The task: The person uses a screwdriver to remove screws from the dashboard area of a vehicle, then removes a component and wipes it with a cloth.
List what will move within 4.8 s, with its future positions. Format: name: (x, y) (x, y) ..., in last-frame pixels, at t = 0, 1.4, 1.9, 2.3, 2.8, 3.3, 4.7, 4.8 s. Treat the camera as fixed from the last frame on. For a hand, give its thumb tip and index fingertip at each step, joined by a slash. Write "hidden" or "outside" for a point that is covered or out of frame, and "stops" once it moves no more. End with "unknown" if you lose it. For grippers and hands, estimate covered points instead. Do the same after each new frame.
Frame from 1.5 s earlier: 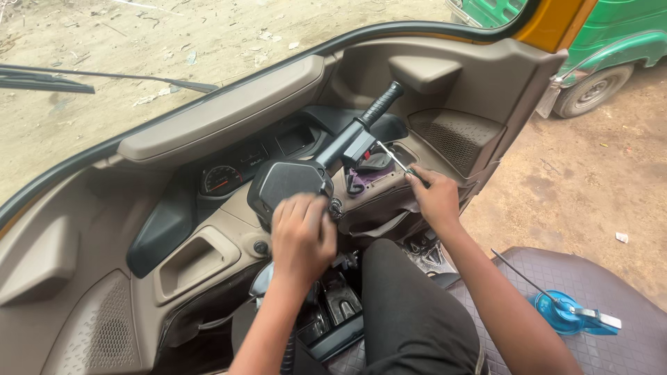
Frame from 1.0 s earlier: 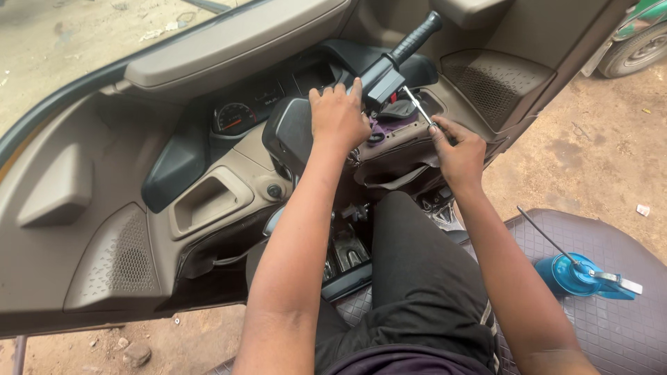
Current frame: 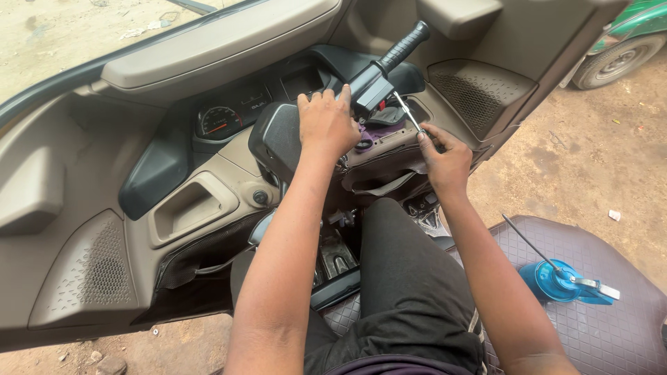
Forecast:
green-handled screwdriver: (420, 130) (427, 127) (437, 119) (435, 122) (448, 126) (451, 130) (439, 130) (439, 129)
black handlebar: (290, 144) (292, 141) (306, 142) stops
left hand: (350, 121)/(344, 85) (361, 118)/(348, 92) (434, 124)/(445, 139) (445, 117)/(445, 132) (454, 112)/(453, 128) (455, 120)/(450, 140) (444, 118)/(447, 130) (444, 120)/(446, 131)
right hand: (419, 136)/(425, 123) (425, 137)/(435, 121) (449, 132)/(451, 116) (466, 120)/(467, 123) (467, 146)/(473, 136) (467, 149)/(473, 135) (468, 140)/(455, 138) (464, 143)/(454, 138)

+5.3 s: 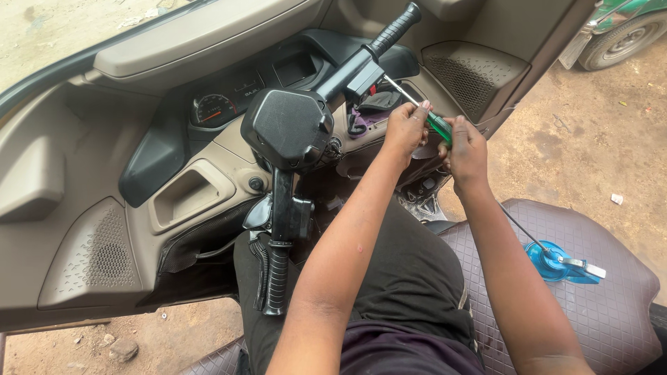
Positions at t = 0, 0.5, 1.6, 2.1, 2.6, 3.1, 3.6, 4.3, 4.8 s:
green-handled screwdriver: (425, 111) (423, 111) (429, 110) (424, 112) (422, 114) (424, 116) (421, 118) (416, 118) (411, 125)
left hand: (428, 101)/(431, 113) (426, 100)/(426, 114) (434, 96)/(428, 114) (430, 104)/(429, 112) (429, 105)/(428, 116) (433, 103)/(429, 117) (430, 111)/(432, 113) (418, 107)/(423, 101) (414, 113)/(421, 114)
right hand: (456, 121)/(444, 120) (446, 126)/(444, 115) (445, 131)/(451, 122) (444, 129)/(444, 127) (452, 122)/(446, 128) (430, 138)/(442, 127) (440, 131)/(436, 135) (445, 131)/(435, 139) (427, 142)/(433, 130)

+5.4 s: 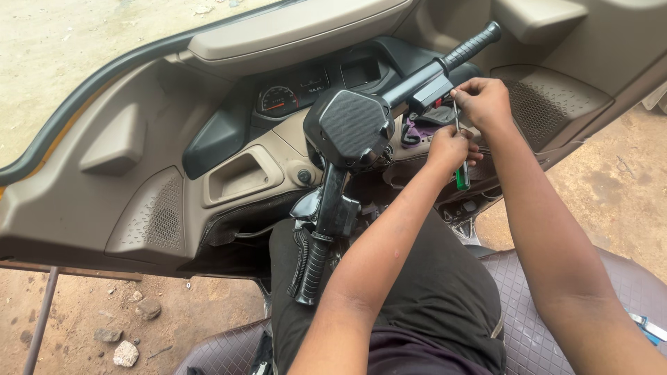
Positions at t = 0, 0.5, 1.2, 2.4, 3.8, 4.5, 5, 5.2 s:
green-handled screwdriver: (459, 146) (442, 191) (383, 84) (387, 86) (313, 97) (302, 118) (308, 122) (378, 129)
black handlebar: (348, 128) (348, 128) (344, 125) (342, 127) (348, 123) (348, 123) (346, 116) (341, 106)
left hand: (464, 134)/(471, 137) (448, 181)/(455, 187) (390, 84)/(391, 75) (391, 87)/(393, 78) (319, 88)/(330, 91) (308, 108)/(320, 111) (309, 111)/(328, 114) (370, 116)/(392, 123)
right hand: (454, 94)/(456, 95) (457, 93)/(459, 96) (451, 86)/(449, 94) (449, 86)/(448, 91) (379, 54)/(378, 52) (371, 75)/(381, 63) (381, 86)/(377, 85) (401, 161)/(403, 139)

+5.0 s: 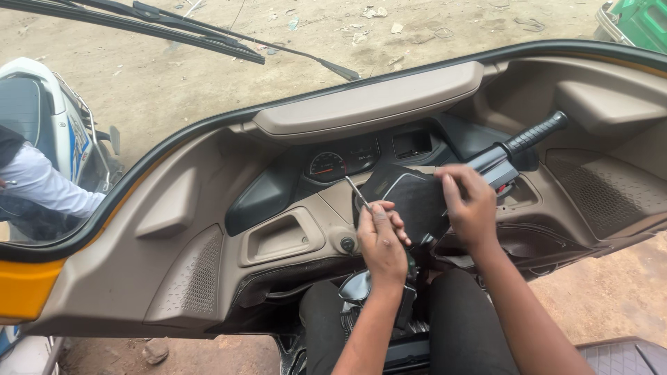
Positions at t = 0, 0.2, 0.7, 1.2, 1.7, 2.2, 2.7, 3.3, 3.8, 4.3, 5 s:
green-handled screwdriver: (374, 214) (449, 230) (524, 253) (530, 244) (516, 237) (506, 238) (506, 236) (501, 230) (507, 230) (511, 234) (508, 229)
black handlebar: (410, 205) (413, 204) (418, 224) (415, 212) (411, 212) (410, 211) (408, 211) (406, 205) (408, 210) (416, 216) (415, 218)
left hand: (377, 203)/(395, 206) (446, 219)/(467, 227) (471, 190)/(461, 180) (455, 180)/(442, 183) (451, 178)/(438, 179) (448, 176)/(436, 178) (446, 173)/(434, 174) (441, 170)/(430, 172) (443, 171)/(432, 173) (465, 185)/(460, 185) (513, 215)/(510, 238)
right hand: (449, 180)/(442, 176) (474, 266)/(473, 240) (534, 271)/(536, 254) (536, 259)/(541, 242) (527, 250)/(522, 238) (518, 251)/(508, 241) (518, 248)/(509, 238) (517, 240)/(504, 241) (509, 244)/(512, 241) (512, 245)/(517, 240) (522, 238)/(519, 236)

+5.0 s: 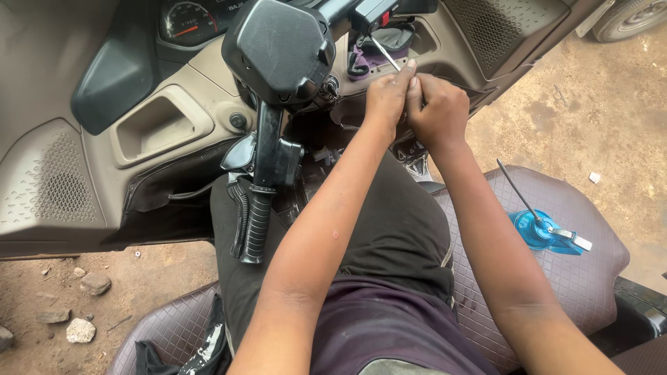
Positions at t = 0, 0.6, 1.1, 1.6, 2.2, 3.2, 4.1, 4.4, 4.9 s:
green-handled screwdriver: (403, 75) (405, 70) (406, 70) (412, 80) (413, 80) (421, 75) (415, 85) (420, 77) (416, 81)
left hand: (411, 61)/(410, 89) (415, 58)/(419, 72) (418, 59)/(423, 75) (418, 70)/(421, 86) (420, 70)/(423, 81) (422, 71)/(422, 83) (426, 72)/(423, 85) (429, 70)/(424, 84) (424, 75)/(428, 80)
right hand: (413, 77)/(412, 79) (424, 79)/(418, 101) (417, 97)/(423, 75) (420, 97)/(426, 99) (435, 97)/(426, 111) (437, 105)/(441, 97) (454, 100)/(431, 97) (434, 104)/(437, 89) (443, 93)/(425, 100)

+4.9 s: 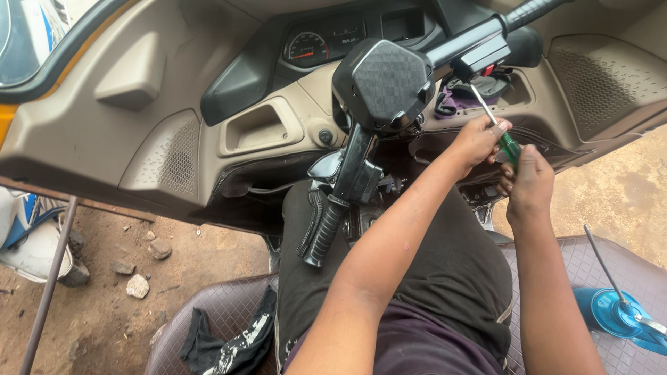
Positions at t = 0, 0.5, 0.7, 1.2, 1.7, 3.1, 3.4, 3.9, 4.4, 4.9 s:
right hand: (529, 144)/(508, 148) (530, 156)/(532, 145) (537, 152)/(533, 143) (529, 148)/(518, 145) (526, 157)/(514, 150) (524, 157)/(524, 139) (533, 151)/(510, 151) (544, 154)/(543, 138) (519, 162)/(525, 138) (517, 159)/(533, 136)

